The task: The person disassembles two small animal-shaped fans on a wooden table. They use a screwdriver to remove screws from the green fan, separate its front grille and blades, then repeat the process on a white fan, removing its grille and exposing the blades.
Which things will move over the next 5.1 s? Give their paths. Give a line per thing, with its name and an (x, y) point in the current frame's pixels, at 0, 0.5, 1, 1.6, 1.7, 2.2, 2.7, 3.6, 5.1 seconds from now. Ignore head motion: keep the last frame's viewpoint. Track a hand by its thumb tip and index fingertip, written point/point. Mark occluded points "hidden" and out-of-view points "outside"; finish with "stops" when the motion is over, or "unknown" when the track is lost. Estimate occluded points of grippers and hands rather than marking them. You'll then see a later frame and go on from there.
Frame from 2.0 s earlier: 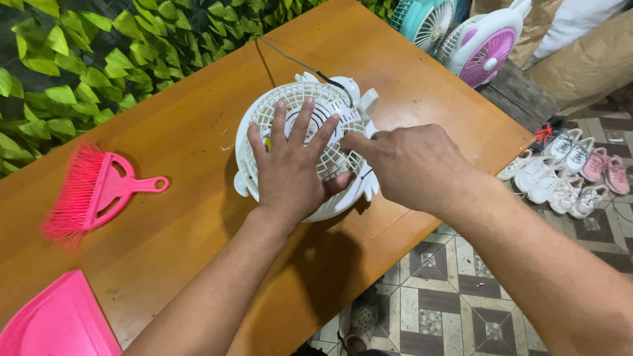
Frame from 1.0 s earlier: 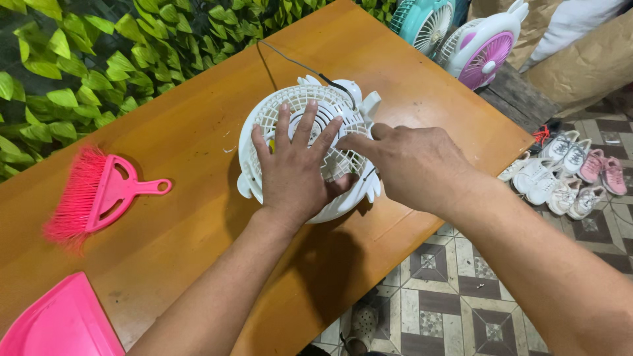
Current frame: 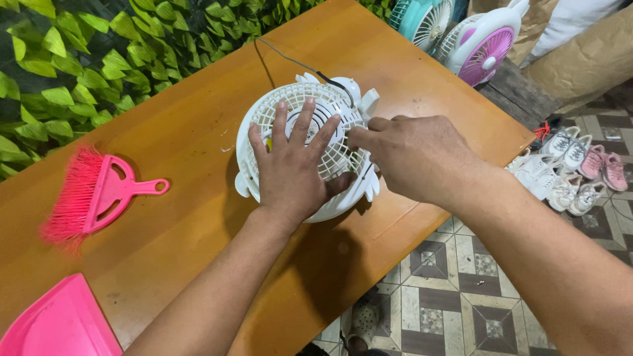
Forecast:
white animal-shaped fan: (306, 148) (308, 149) (308, 148) (314, 148) (314, 147) (324, 147) (316, 149) stops
yellow and black screwdriver: (370, 168) (370, 168) (397, 157) (432, 142) (434, 140) (439, 130) (425, 143) (401, 164) (410, 154)
left hand: (348, 180)/(337, 119) (351, 179)/(337, 119) (341, 186)/(337, 121) (358, 152)/(338, 92) (360, 154)/(345, 102) (354, 160)/(344, 102) (353, 159)/(340, 102) stops
right hand: (372, 162)/(355, 142) (370, 164)/(357, 143) (357, 174)/(356, 156) (426, 135)/(438, 133) (431, 134)/(441, 131) (435, 132)/(444, 124) (393, 142)/(405, 138) (417, 151)/(381, 137) (419, 150)/(385, 135)

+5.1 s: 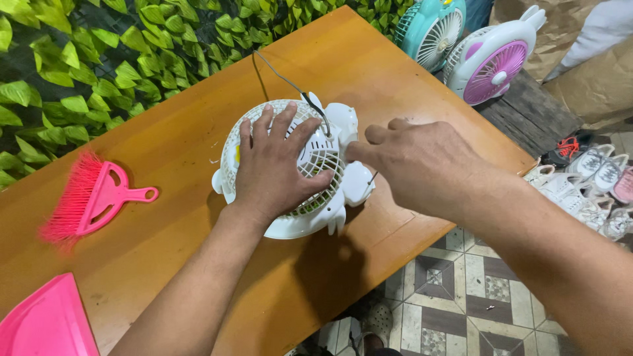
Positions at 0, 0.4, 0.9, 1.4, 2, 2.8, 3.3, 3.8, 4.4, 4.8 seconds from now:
yellow and black screwdriver: (376, 174) (370, 180) (372, 180) (369, 185) (397, 160) (404, 167) hidden hidden (383, 131) (355, 141)
left hand: (327, 176)/(316, 122) (326, 178)/(314, 121) (325, 180)/(315, 123) (326, 181)/(316, 123) (324, 160)/(310, 115) (328, 160)/(315, 114) (329, 159)/(318, 113) (329, 160)/(318, 113) (328, 162)/(319, 115) (324, 162)/(320, 113)
right hand: (384, 170)/(353, 154) (377, 175)/(368, 158) (381, 175)/(363, 155) (364, 174)/(363, 163) (388, 151)/(395, 147) (396, 159)/(398, 151) (374, 177)/(373, 175) (352, 192)/(353, 170) (373, 119)/(379, 112) (358, 119)/(359, 114)

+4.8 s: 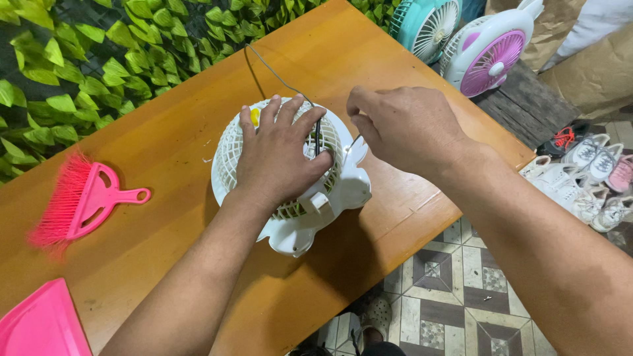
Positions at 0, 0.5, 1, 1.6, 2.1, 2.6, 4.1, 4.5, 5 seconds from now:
yellow and black screwdriver: (357, 137) (371, 154) (388, 172) (375, 188) (366, 199) (369, 189) (370, 190) (371, 187) (368, 192)
left hand: (325, 159)/(320, 109) (330, 160)/(321, 111) (334, 157)/(321, 109) (333, 156)/(321, 107) (343, 155)/(320, 110) (331, 162)/(319, 111) (329, 159)/(318, 110) (330, 158)/(320, 109) (334, 157)/(318, 110)
right hand: (360, 115)/(361, 110) (339, 125)/(330, 110) (393, 150)/(389, 142) (370, 174)/(365, 165) (374, 179)/(356, 161) (368, 174)/(340, 155) (363, 171)/(338, 148) (379, 174)/(342, 155) (378, 180)/(335, 158)

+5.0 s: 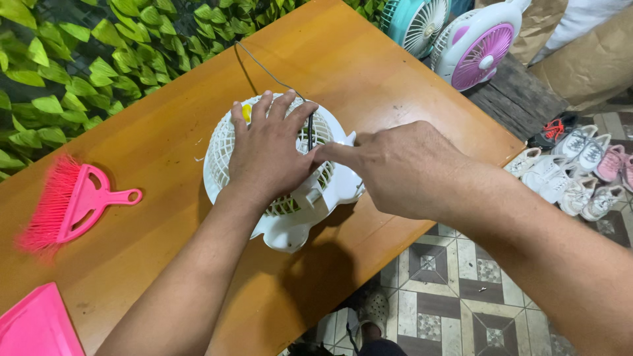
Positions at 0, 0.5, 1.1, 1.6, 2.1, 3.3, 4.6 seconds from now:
yellow and black screwdriver: (361, 184) (362, 181) (365, 174) (372, 183) (364, 188) (362, 121) (353, 138)
left hand: (327, 150)/(310, 104) (323, 153)/(309, 105) (327, 149)/(312, 100) (329, 155)/(314, 107) (323, 159)/(313, 110) (343, 189)/(315, 110) (338, 191)/(312, 112)
right hand: (371, 171)/(327, 151) (361, 166)/(341, 149) (368, 158)/(314, 143) (379, 166)/(326, 158) (356, 181)/(327, 162) (352, 99)/(355, 95) (353, 121)/(357, 121)

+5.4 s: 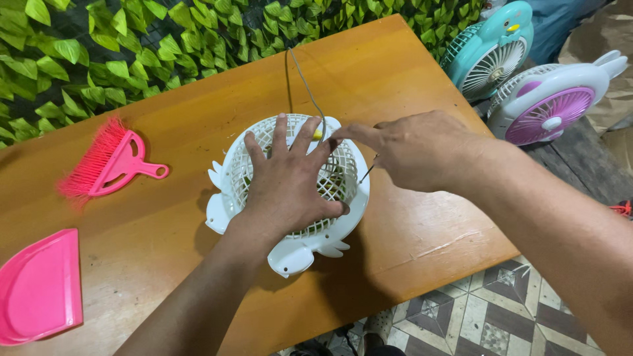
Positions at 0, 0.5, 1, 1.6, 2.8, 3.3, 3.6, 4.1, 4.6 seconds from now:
right hand: (381, 166)/(343, 134) (377, 149)/(358, 120) (375, 155)/(321, 121) (364, 145)/(374, 139) (372, 162)/(339, 140) (376, 163)/(333, 142) (366, 162)/(342, 139) (379, 159)/(349, 137) (369, 155)/(356, 138)

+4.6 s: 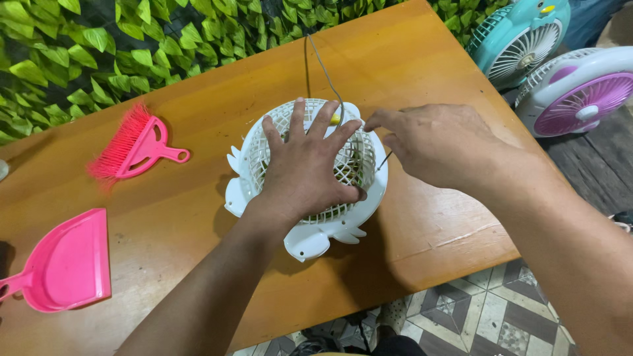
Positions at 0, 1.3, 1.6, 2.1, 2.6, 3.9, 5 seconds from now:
white animal-shaped fan: (311, 174) (312, 173) (319, 172) (330, 176) (321, 175) (317, 178) (319, 180)
yellow and black screwdriver: (390, 153) (392, 156) (458, 112) (483, 150) (419, 109) (390, 135) (395, 133)
left hand: (355, 205)/(357, 123) (356, 199)/(360, 121) (359, 191)/(350, 110) (347, 185)/(348, 107) (348, 186)/(323, 109) (350, 192)/(333, 112) (345, 191)/(328, 110)
right hand: (389, 143)/(376, 126) (390, 140)/(390, 126) (485, 95)/(484, 96) (500, 96)/(492, 96) (410, 91)/(415, 85) (384, 117)/(394, 118) (398, 111)/(389, 103)

